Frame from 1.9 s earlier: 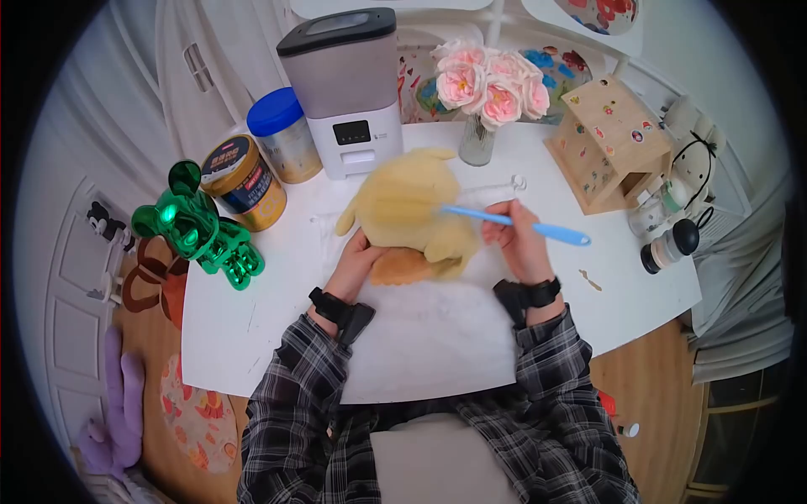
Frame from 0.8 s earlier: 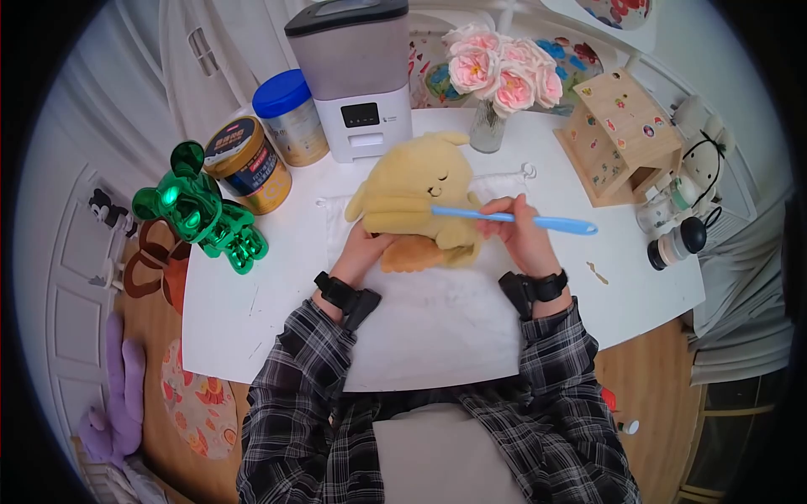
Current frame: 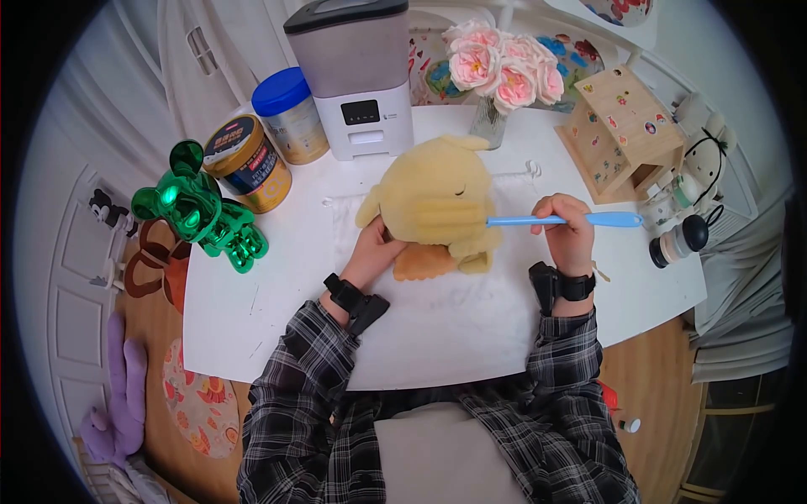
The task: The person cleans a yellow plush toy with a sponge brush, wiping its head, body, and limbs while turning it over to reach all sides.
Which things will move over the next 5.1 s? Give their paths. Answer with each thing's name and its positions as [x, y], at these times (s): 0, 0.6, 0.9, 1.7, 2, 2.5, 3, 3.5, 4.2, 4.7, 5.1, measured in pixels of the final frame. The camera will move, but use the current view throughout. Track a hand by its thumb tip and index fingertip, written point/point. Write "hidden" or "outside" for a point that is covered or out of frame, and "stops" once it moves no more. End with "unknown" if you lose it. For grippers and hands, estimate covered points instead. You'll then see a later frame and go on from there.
sponge brush with blue handle: [511, 220] [529, 216] [506, 198] [546, 193] [533, 186] [545, 183] [548, 194] [505, 195] [470, 195] [473, 193] [508, 188]
right hand: [559, 202]/[538, 216] [568, 195]/[551, 207] [552, 188]/[527, 199] [581, 185]/[567, 193] [579, 184]/[556, 191] [583, 184]/[565, 190] [588, 186]/[579, 199] [539, 191]/[525, 191] [509, 211]/[494, 207] [501, 220]/[489, 209] [530, 208]/[520, 199]

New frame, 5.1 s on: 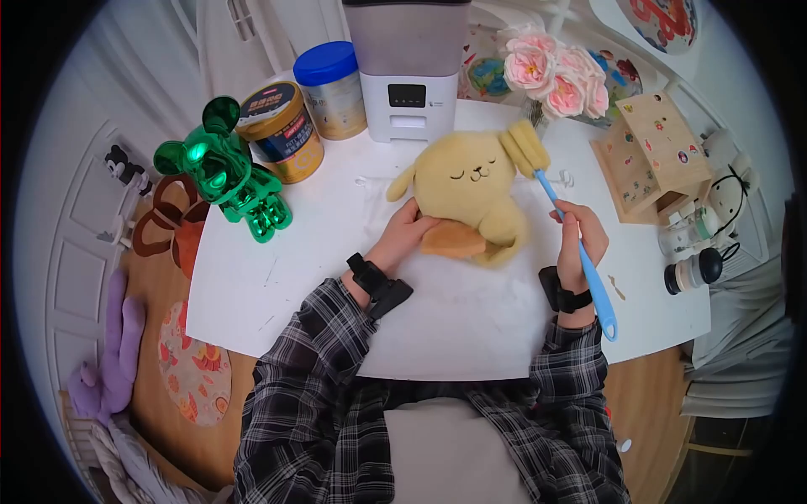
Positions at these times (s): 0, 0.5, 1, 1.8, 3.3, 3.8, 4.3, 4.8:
sponge brush with blue handle: [550, 193] [554, 190] [529, 237] [543, 226] [564, 232] [575, 201] [529, 208] [530, 219]
right hand: [568, 216]/[559, 205] [573, 213]/[563, 202] [553, 220]/[548, 230] [569, 214]/[560, 216] [590, 217]/[584, 218] [603, 205]/[594, 202] [563, 207]/[549, 206] [559, 209]/[545, 211]

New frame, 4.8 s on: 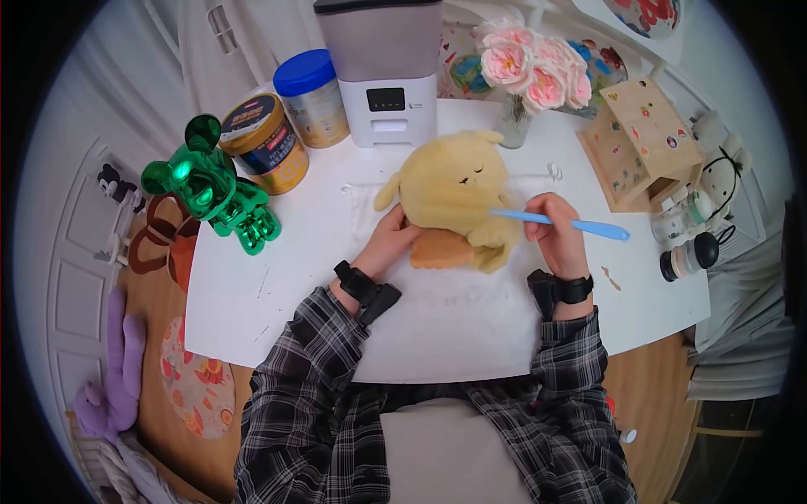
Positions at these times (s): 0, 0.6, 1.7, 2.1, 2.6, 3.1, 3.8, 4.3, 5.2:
sponge brush with blue handle: [514, 215] [539, 191] [563, 217] [562, 216] [553, 197] [523, 223] [514, 245] [521, 236] [561, 214]
right hand: [544, 204]/[530, 207] [569, 188]/[549, 182] [582, 201]/[582, 192] [579, 200]/[578, 190] [579, 189]/[568, 184] [554, 197]/[540, 194] [531, 216]/[528, 217] [537, 212]/[537, 216] [577, 199]/[576, 201]

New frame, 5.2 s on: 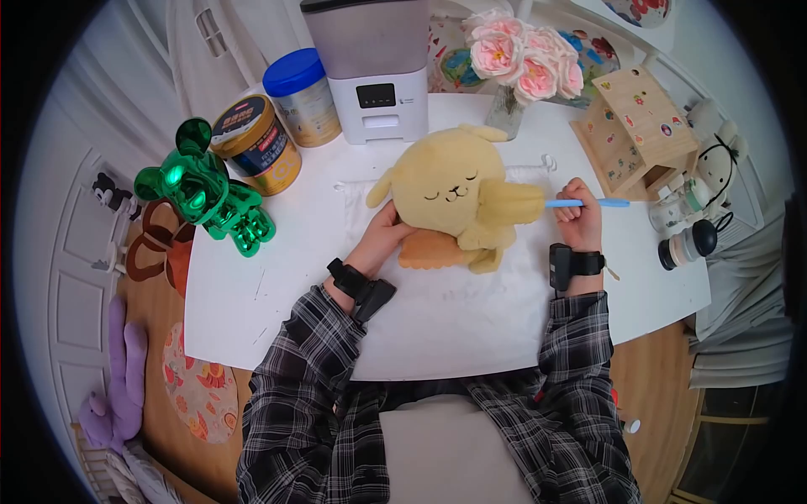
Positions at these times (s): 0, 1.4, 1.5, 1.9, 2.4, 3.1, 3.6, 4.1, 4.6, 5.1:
sponge brush with blue handle: [557, 204] [550, 237] [565, 208] [549, 211] [532, 217] [553, 204] [554, 192] [564, 205] [549, 220] [558, 193]
right hand: [573, 189]/[571, 190] [568, 209]/[563, 212] [579, 192]/[573, 192] [566, 193]/[562, 193] [545, 198]/[537, 196] [566, 191]/[562, 190] [571, 184]/[566, 181] [579, 188]/[575, 190] [566, 197]/[563, 201] [582, 174]/[572, 179]

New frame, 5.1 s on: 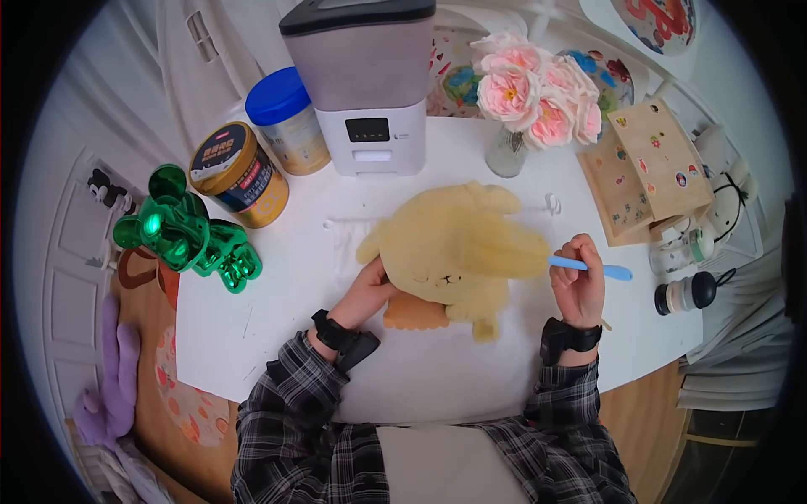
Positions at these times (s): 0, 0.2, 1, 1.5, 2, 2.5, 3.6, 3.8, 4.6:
sponge brush with blue handle: [557, 262] [547, 268] [559, 273] [560, 285] [583, 254] [520, 257] [530, 279] [532, 270] [532, 286]
left hand: [411, 282]/[415, 252] [407, 287]/[412, 257] [399, 296]/[405, 267] [406, 290]/[412, 262] [411, 285]/[416, 257] stops
right hand: [587, 242]/[575, 248] [577, 251]/[562, 263] [586, 253]/[569, 266] [586, 259]/[576, 262] [604, 250]/[601, 245] [555, 257]/[540, 252] [561, 262]/[549, 267] [568, 258]/[563, 256] [564, 269]/[557, 272]

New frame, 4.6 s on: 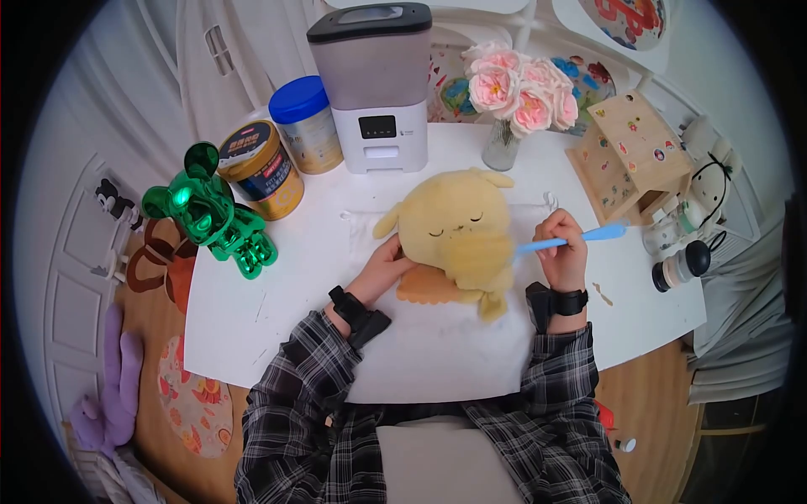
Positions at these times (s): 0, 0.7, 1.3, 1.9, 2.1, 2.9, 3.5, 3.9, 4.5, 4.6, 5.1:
sponge brush with blue handle: [531, 247] [545, 241] [545, 245] [545, 244] [533, 229] [528, 238] [535, 239] [544, 225] [532, 235] [525, 242] [520, 252]
left hand: [423, 256]/[428, 233] [423, 256]/[427, 234] [422, 255]/[426, 233] [422, 256]/[427, 234] [423, 255]/[427, 233] [422, 257]/[426, 234] [422, 257]/[426, 235] [421, 257]/[426, 235] [425, 254]/[429, 232] [424, 252]/[425, 230] [353, 423]/[354, 418]
right hand: [558, 229]/[551, 232] [565, 226]/[560, 230] [563, 227]/[559, 233] [562, 226]/[558, 229] [555, 217]/[550, 219] [550, 226]/[545, 230] [556, 225]/[550, 231] [565, 218]/[560, 224] [557, 221]/[549, 225] [545, 228]/[539, 232] [537, 232]/[533, 237]

